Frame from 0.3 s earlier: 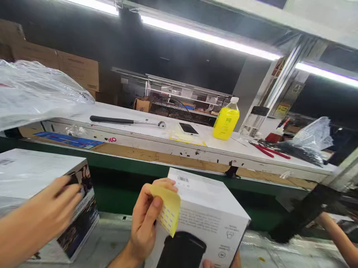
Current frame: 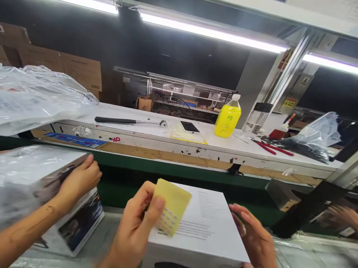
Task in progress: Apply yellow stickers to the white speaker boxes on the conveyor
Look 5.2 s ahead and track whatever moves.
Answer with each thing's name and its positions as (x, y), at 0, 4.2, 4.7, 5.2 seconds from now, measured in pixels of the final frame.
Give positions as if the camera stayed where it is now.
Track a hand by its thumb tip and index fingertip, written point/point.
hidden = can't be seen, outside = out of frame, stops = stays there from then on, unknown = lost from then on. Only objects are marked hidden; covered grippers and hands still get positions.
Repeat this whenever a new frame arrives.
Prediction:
yellow sticker sheet: (171, 206) (45, 130) (51, 130) (63, 114)
white speaker box: (196, 231) (183, 251) stops
left hand: (164, 196)/(163, 209) (39, 108)/(44, 117) (46, 112)/(28, 111) (78, 101)/(80, 102)

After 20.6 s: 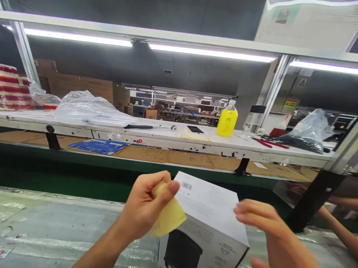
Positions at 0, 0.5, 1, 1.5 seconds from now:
yellow sticker sheet: (168, 214) (206, 186) (204, 179) (198, 172)
left hand: (176, 181)/(158, 202) (210, 187)/(208, 192) (203, 179)/(200, 195) (197, 175)/(195, 192)
right hand: (239, 254)/(232, 220) (218, 185)/(224, 182) (212, 186)/(206, 185) (204, 184)/(199, 183)

